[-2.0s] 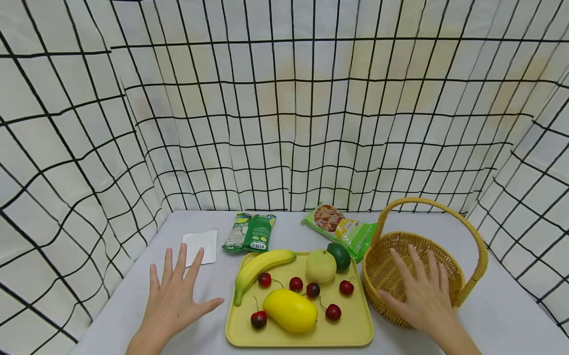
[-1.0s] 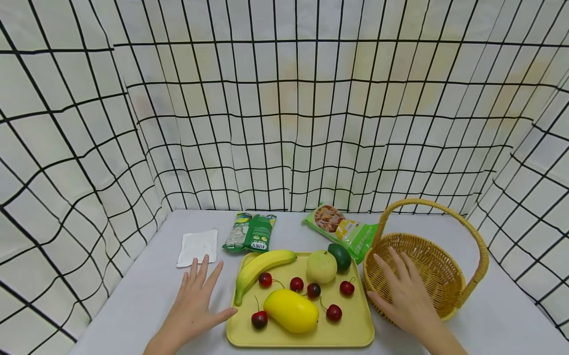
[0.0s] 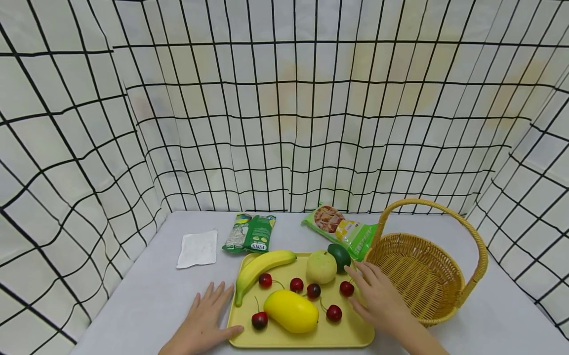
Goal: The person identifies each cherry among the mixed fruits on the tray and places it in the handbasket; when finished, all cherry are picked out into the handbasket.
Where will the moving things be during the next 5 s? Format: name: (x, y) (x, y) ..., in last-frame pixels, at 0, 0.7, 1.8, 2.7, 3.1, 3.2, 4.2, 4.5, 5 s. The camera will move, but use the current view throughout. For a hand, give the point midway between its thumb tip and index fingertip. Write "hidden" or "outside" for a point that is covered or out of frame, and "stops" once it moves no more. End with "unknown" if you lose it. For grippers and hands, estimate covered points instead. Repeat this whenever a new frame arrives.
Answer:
red cherry: (347, 289) hidden (345, 286) (345, 286) (346, 284) (347, 283) (355, 274) (362, 271) (374, 267)
right hand: (335, 281) (324, 293) (330, 288) (333, 289) (331, 287) (331, 286) (342, 272) (349, 268) (361, 266)

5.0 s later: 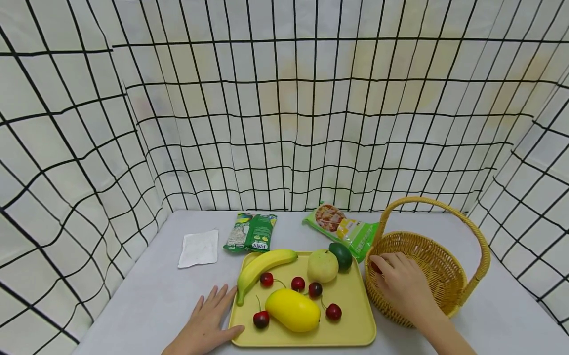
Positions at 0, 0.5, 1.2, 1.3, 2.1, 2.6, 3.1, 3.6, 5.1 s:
red cherry: (376, 266) (387, 266) (396, 269) (396, 269) (394, 276) stops
right hand: (362, 265) (372, 265) (380, 268) (380, 268) (379, 276) (377, 277) (377, 272) (372, 268) (327, 284)

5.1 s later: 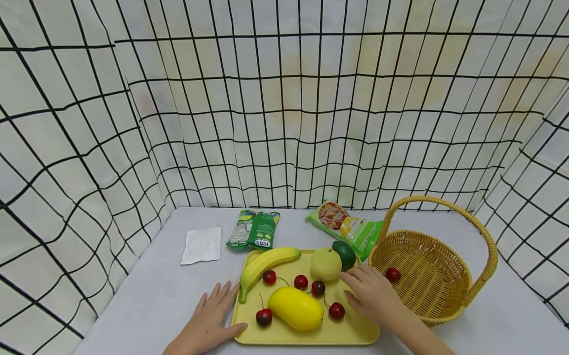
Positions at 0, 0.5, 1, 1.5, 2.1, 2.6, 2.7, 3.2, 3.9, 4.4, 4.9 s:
dark red cherry: (318, 288) (318, 288) (318, 288) (317, 289) (317, 290) (315, 292) (315, 292) (318, 293) (322, 289) (326, 285) (329, 280)
red cherry: (300, 282) (300, 282) (300, 282) (300, 282) (300, 282) (300, 282) (300, 282) (300, 282) (304, 280) (310, 285) (320, 290)
right hand: (330, 283) (315, 288) (309, 289) (306, 291) (305, 291) (304, 291) (304, 291) (306, 294) (308, 290) (313, 285) (315, 282)

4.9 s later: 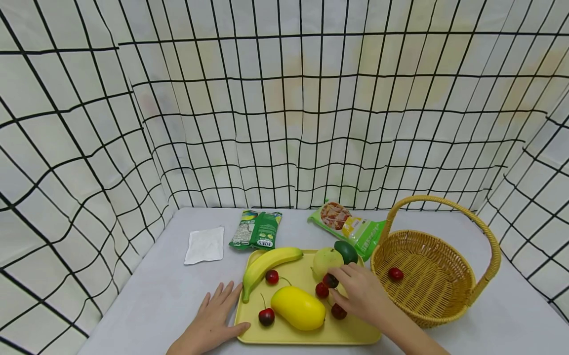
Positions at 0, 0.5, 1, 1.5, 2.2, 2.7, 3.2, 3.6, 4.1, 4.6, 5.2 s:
dark red cherry: (331, 280) (335, 277) (344, 271) (362, 265) (390, 262) (406, 264) (412, 268) (412, 272) (412, 275) stops
right hand: (318, 281) (322, 277) (331, 271) (348, 266) (376, 261) (392, 262) (397, 267) (397, 272) (396, 274) (395, 274) (394, 267)

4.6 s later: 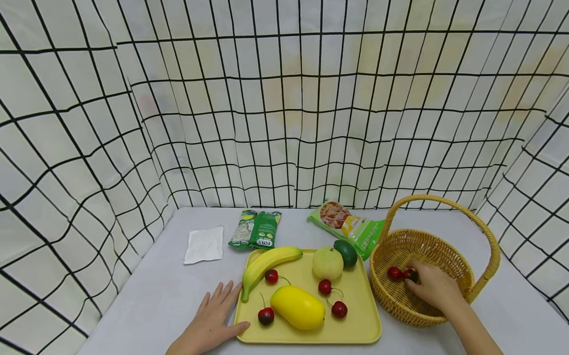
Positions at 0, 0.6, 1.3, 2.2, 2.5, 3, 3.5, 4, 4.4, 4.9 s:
right hand: (395, 273) (393, 266) (374, 262) (333, 278) (325, 282) (315, 287) stops

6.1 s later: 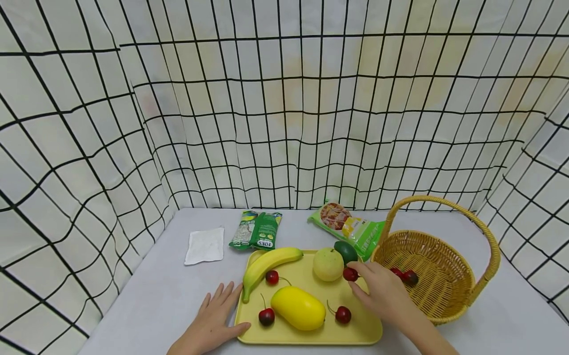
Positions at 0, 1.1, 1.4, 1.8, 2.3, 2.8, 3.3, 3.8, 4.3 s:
red cherry: (350, 274) (386, 265) (393, 269) (401, 274) (401, 279) (403, 281) (402, 282) (402, 282) hidden
right hand: (337, 274) (372, 266) (379, 268) (386, 275) (387, 280) (389, 282) (390, 283) (390, 280) (389, 277)

